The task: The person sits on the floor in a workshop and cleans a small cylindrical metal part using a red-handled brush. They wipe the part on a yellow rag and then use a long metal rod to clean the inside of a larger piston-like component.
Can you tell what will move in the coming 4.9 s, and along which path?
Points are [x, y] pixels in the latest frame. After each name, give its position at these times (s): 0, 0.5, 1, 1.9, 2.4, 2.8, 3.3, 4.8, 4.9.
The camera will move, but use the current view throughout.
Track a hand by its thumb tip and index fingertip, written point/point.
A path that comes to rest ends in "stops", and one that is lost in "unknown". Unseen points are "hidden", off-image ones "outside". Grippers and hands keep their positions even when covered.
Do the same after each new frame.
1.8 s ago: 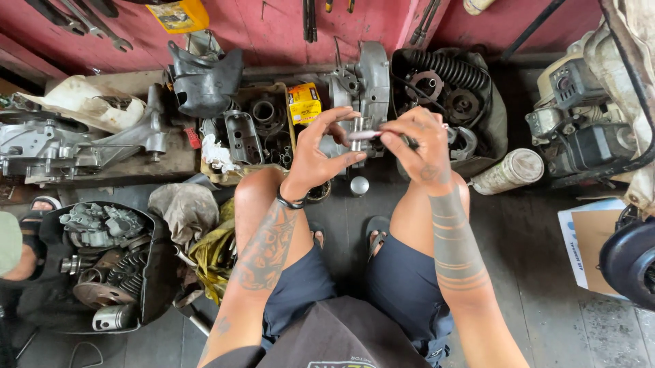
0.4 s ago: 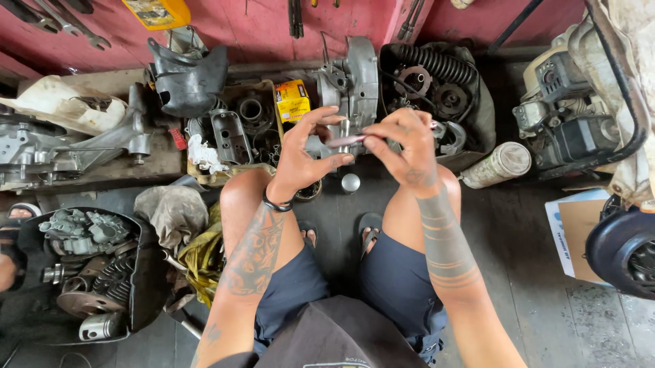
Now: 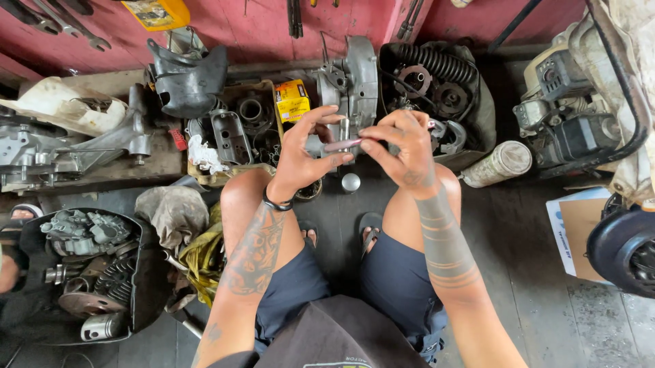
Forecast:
red-handled small brush: [362, 141] [376, 121] [366, 133] [366, 142] [378, 121] [368, 128] [371, 125] [372, 127] [361, 141]
left hand: [353, 157]/[335, 107] [355, 157]/[337, 109] [355, 161]/[345, 122] [353, 155]/[336, 111] stops
right hand: [363, 139]/[363, 134] [376, 128]/[374, 123] [373, 135]/[369, 130] [373, 140]/[370, 134] [380, 126]/[375, 121] [372, 133]/[371, 126] [374, 128]/[372, 122] [371, 132]/[372, 125] [363, 140]/[365, 132]

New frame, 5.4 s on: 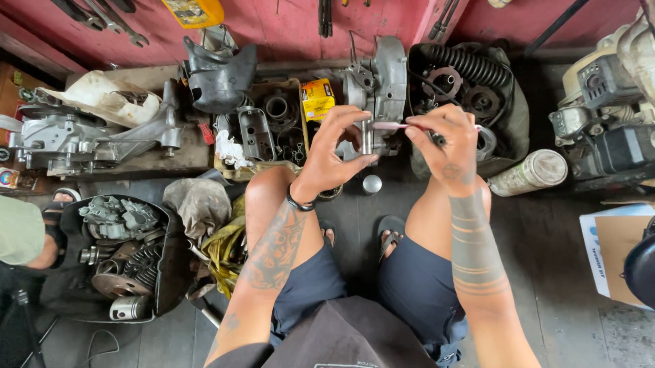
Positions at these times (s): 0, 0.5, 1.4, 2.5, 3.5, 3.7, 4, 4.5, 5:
red-handled small brush: [403, 126] [391, 146] [403, 134] [394, 150] [398, 141] [407, 129] [403, 133] [396, 136] [395, 136]
right hand: [402, 133]/[404, 125] [392, 146]/[395, 137] [401, 142]/[404, 132] [396, 149]/[397, 140] [397, 145]/[398, 137] [406, 139]/[407, 129] [404, 141]/[406, 131] [395, 142]/[397, 134] [397, 140]/[399, 132]

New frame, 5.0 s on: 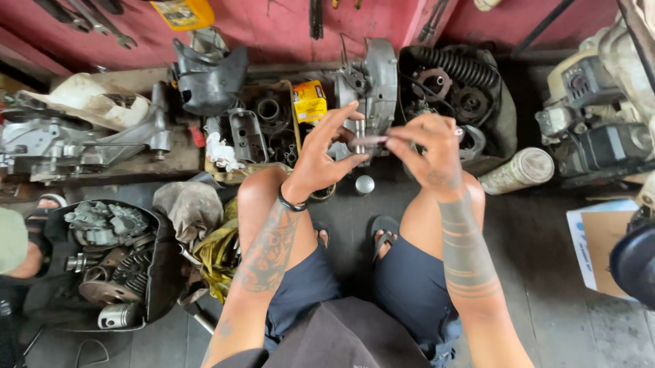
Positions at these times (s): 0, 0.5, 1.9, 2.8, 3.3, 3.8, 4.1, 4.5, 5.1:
red-handled small brush: [386, 138] [389, 140] [382, 145] [387, 137] [376, 153] [380, 148] [383, 144] [385, 143] [398, 132]

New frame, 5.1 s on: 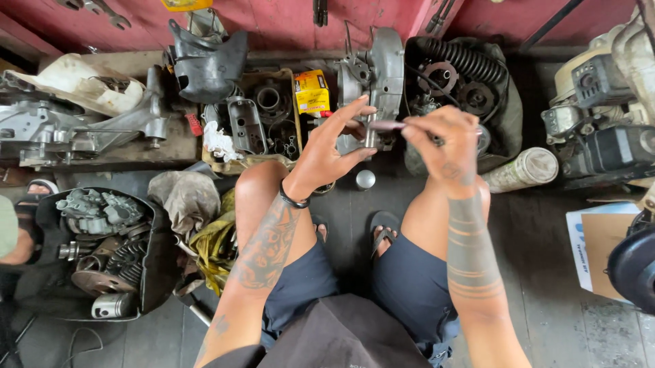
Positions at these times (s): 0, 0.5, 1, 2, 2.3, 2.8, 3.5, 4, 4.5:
red-handled small brush: [402, 126] [387, 140] [395, 131] [386, 141] [390, 138] [386, 136] [399, 123] [382, 142] [387, 136]
left hand: [375, 151]/[365, 96] [372, 152]/[368, 98] [370, 152]/[373, 102] [370, 155]/[374, 101] [368, 152]/[364, 98] [367, 156]/[363, 100] [357, 156]/[355, 97] [355, 151]/[348, 93] [360, 154]/[355, 95]
right hand: [402, 133]/[404, 125] [393, 139]/[395, 132] [396, 138]/[397, 129] [389, 142]/[392, 136] [392, 139]/[396, 134] [387, 140]/[391, 134] [397, 133]/[398, 127] [388, 141]/[391, 136] [388, 140]/[392, 134]

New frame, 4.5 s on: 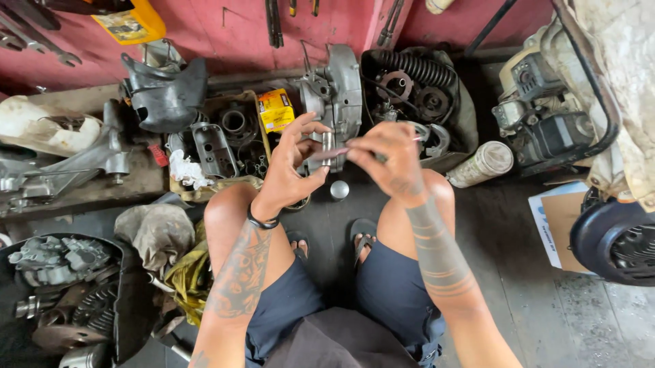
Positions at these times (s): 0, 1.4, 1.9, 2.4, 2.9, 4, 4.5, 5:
red-handled small brush: [348, 149] [346, 144] [357, 132] [346, 148] [343, 151] [354, 137] [357, 133] [350, 157]

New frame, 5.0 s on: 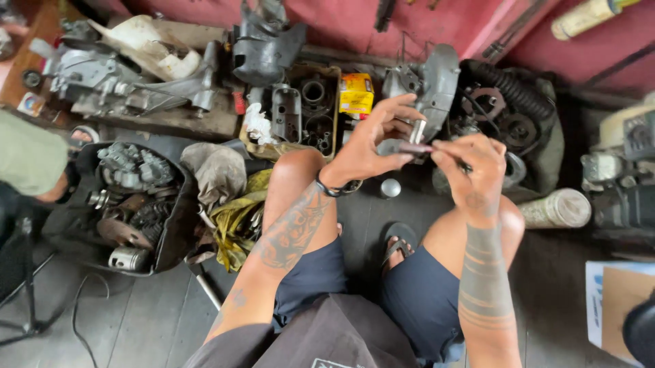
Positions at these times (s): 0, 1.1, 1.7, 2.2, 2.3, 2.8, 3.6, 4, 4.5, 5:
red-handled small brush: [432, 149] [427, 148] [438, 139] [433, 141] [453, 123] [445, 125] [430, 142] [447, 127] [470, 116] [440, 137]
right hand: [438, 147]/[441, 146] [432, 148]/[437, 140] [444, 140]/[445, 136] [438, 139]/[442, 137] [444, 133]/[448, 132] [437, 135]/[442, 133] [434, 139]/[438, 134] [440, 137]/[445, 134] [465, 126]/[468, 126] [448, 136]/[451, 139]

